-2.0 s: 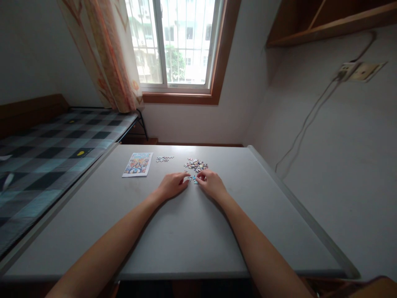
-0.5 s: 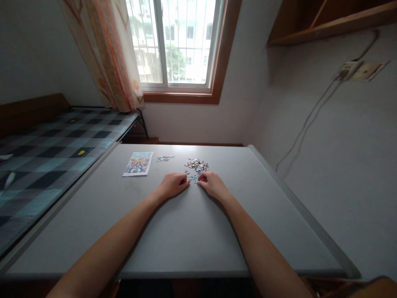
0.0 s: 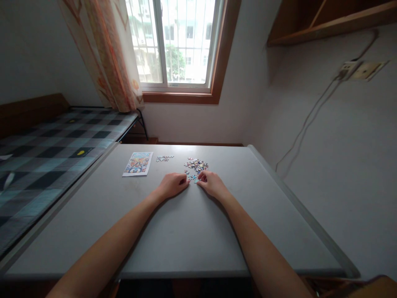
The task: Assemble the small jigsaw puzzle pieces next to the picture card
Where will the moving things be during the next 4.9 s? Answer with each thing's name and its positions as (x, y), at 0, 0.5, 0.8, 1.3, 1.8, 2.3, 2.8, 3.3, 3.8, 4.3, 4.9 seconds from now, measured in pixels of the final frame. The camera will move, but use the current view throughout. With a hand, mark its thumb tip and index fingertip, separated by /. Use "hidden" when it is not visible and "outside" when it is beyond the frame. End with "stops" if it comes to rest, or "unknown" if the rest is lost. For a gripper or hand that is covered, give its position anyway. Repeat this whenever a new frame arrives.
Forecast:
left hand: (189, 181)/(183, 187) (188, 181)/(183, 186) (189, 181)/(183, 186) (188, 180)/(184, 184) (187, 179)/(190, 173) (186, 177)/(187, 174) (183, 175)/(184, 170) (185, 176)/(182, 174) (183, 175)/(182, 171) (183, 175)/(182, 174) (184, 175)/(185, 175)
right hand: (199, 183)/(198, 181) (197, 183)/(197, 180) (197, 183)/(197, 182) (196, 181)/(197, 181) (196, 181)/(197, 181) (196, 181)/(197, 181) (196, 181)/(197, 182) (196, 181)/(197, 181) (196, 181)/(197, 181) (196, 181)/(197, 181) (211, 173)/(210, 173)

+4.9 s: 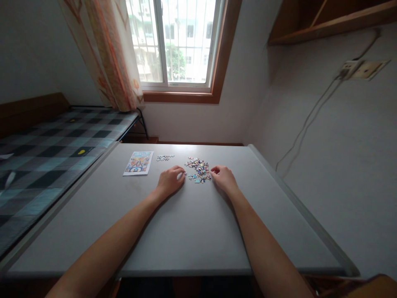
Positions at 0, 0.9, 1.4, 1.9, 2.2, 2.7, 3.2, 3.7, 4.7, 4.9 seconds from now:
left hand: (184, 174)/(185, 174) (185, 177)/(182, 182) stops
right hand: (212, 173)/(211, 172) (209, 173)/(210, 176) (209, 174)/(210, 176) (209, 174)/(209, 176) (209, 173)/(209, 176) (209, 174)/(210, 175) (209, 174)/(210, 176) (209, 174)/(210, 176) (205, 178)/(205, 177) (206, 178)/(204, 177)

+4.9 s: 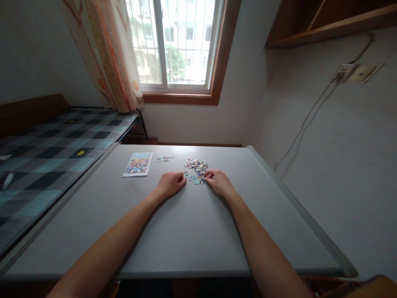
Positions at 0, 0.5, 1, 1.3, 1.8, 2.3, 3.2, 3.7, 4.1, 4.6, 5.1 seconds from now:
small light blue jigsaw puzzle piece: (203, 177) (204, 178) (197, 175) (195, 173) (194, 172) (193, 172) (193, 173) stops
left hand: (186, 179)/(181, 184) (185, 179)/(180, 183) (187, 176)/(187, 172) stops
right hand: (205, 179)/(204, 178) (206, 181)/(205, 181) (197, 176)/(200, 177) (196, 175)/(196, 175) (196, 175)/(195, 176) (196, 175)/(194, 177) (195, 175)/(194, 178) (195, 177)/(194, 179) (195, 177)/(195, 180) (194, 178)/(195, 181) (193, 179)/(193, 175)

